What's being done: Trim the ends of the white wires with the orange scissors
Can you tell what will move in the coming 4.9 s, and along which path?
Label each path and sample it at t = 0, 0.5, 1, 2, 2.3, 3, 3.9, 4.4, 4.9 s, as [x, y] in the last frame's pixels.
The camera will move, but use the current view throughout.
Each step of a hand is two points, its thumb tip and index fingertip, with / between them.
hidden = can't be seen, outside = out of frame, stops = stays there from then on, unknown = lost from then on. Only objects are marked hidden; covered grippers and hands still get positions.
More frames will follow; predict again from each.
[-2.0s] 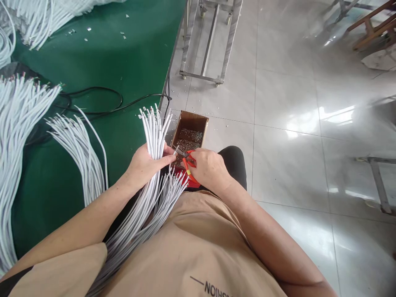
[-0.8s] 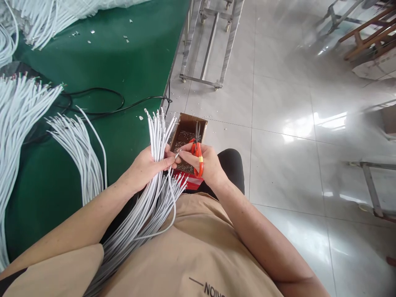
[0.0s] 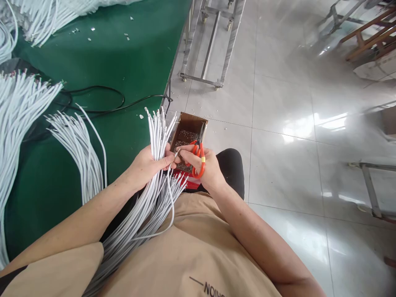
orange-handled scissors: [199, 150] [195, 150] [198, 150] [198, 150] [202, 148] [195, 147] [185, 163] [186, 163] [193, 150]
right hand: [182, 153]/[178, 155] [180, 154]/[179, 157] [181, 153]/[178, 153] [182, 148]/[181, 151] [188, 144]/[185, 142] [181, 145]/[180, 155] [182, 164]/[192, 170] [187, 164]/[193, 170] [182, 155]/[179, 156]

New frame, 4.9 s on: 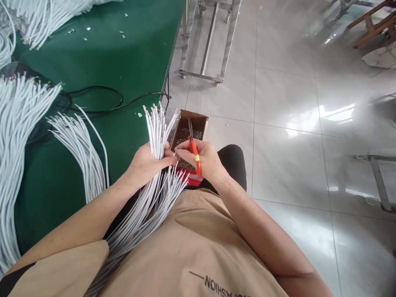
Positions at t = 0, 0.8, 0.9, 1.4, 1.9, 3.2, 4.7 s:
left hand: [178, 159]/[170, 150] [178, 157]/[171, 155] [177, 156]/[170, 154] [176, 156]/[172, 150] [173, 147]/[172, 146] [174, 152]/[166, 146] [176, 153]/[168, 148]
right hand: [181, 152]/[178, 153] [180, 151]/[178, 153] [179, 152]/[178, 155] [178, 147]/[177, 150] [180, 140]/[183, 146] [180, 150]/[183, 155] [178, 148]/[177, 148]

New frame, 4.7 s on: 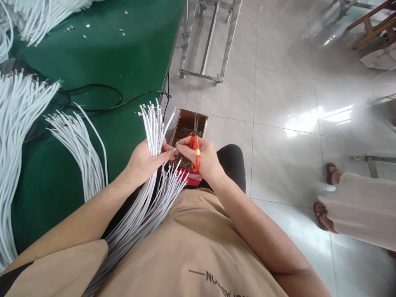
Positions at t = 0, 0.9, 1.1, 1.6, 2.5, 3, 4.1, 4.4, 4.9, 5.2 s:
orange-handled scissors: [195, 143] [195, 149] [190, 145] [185, 144] [196, 138] [195, 142] [183, 155] [194, 144] [192, 145] [196, 145]
right hand: [178, 147]/[177, 148] [177, 148]/[178, 153] [176, 145]/[177, 147] [183, 143]/[185, 151] [182, 139]/[178, 139] [177, 142]/[176, 149] [180, 156]/[187, 162] [180, 149]/[178, 149] [178, 149]/[180, 154] [182, 148]/[181, 150]

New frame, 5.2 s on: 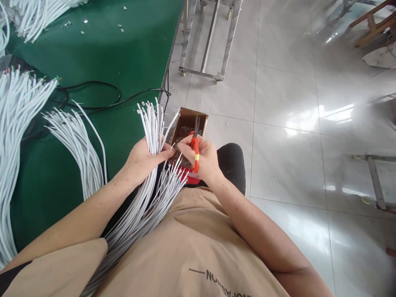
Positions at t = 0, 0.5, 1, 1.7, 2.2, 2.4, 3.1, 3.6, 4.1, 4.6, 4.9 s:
orange-handled scissors: [196, 144] [190, 144] [194, 143] [206, 121] [187, 139] [189, 138] [181, 152] [183, 154] [192, 141] [188, 143] [194, 143]
right hand: [182, 146]/[181, 149] [179, 148]/[178, 148] [180, 142]/[178, 147] [190, 123]/[190, 129] [173, 140]/[176, 149] [173, 140]/[174, 146] [179, 155]/[190, 162] [182, 155]/[192, 163] [177, 144]/[175, 146] [173, 146]/[173, 151] [176, 145]/[174, 146]

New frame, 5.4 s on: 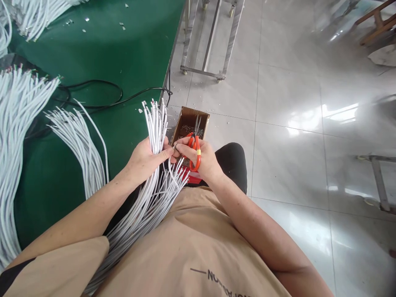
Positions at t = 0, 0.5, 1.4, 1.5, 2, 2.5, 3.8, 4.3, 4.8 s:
left hand: [176, 149]/[168, 143] [176, 149]/[169, 144] [176, 149]/[167, 144] [176, 149]/[167, 144] [174, 148]/[166, 143] [175, 151]/[166, 144] [179, 153]/[168, 146] [178, 153]/[170, 146] [176, 152]/[170, 151]
right hand: [176, 144]/[176, 149] [178, 146]/[177, 148] [175, 143]/[173, 146] [175, 142]/[175, 147] [177, 143]/[176, 148] [177, 144]/[174, 146] [179, 149]/[177, 151] [181, 149]/[178, 151] [184, 152]/[183, 154]

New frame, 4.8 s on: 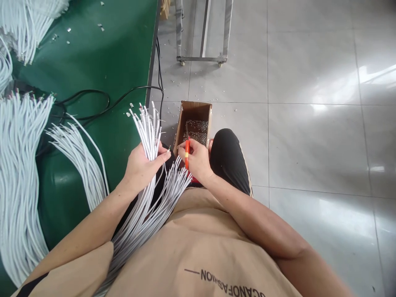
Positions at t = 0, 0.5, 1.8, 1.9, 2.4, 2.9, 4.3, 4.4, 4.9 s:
orange-handled scissors: [187, 147] [183, 152] [187, 126] [182, 128] [189, 128] [181, 144] [190, 135] [187, 134] [184, 137]
bundle of white wires: [149, 181] [149, 179] [151, 174] [151, 175] [151, 172] [150, 173] [151, 174] stops
left hand: [169, 152]/[163, 151] [171, 149]/[168, 140] [166, 142]/[167, 140] [168, 144]/[166, 146] [169, 144]/[163, 141] [169, 144]/[160, 141] [171, 146]/[163, 142] [171, 148]/[163, 143] [171, 151]/[163, 144]
right hand: [179, 151]/[179, 153] [184, 153]/[187, 156] [175, 129]/[171, 130] [172, 130]/[169, 132] [171, 131]/[175, 140] [176, 146]/[185, 151] [177, 140]/[175, 142] [174, 139]/[172, 141] [171, 141]/[169, 143]

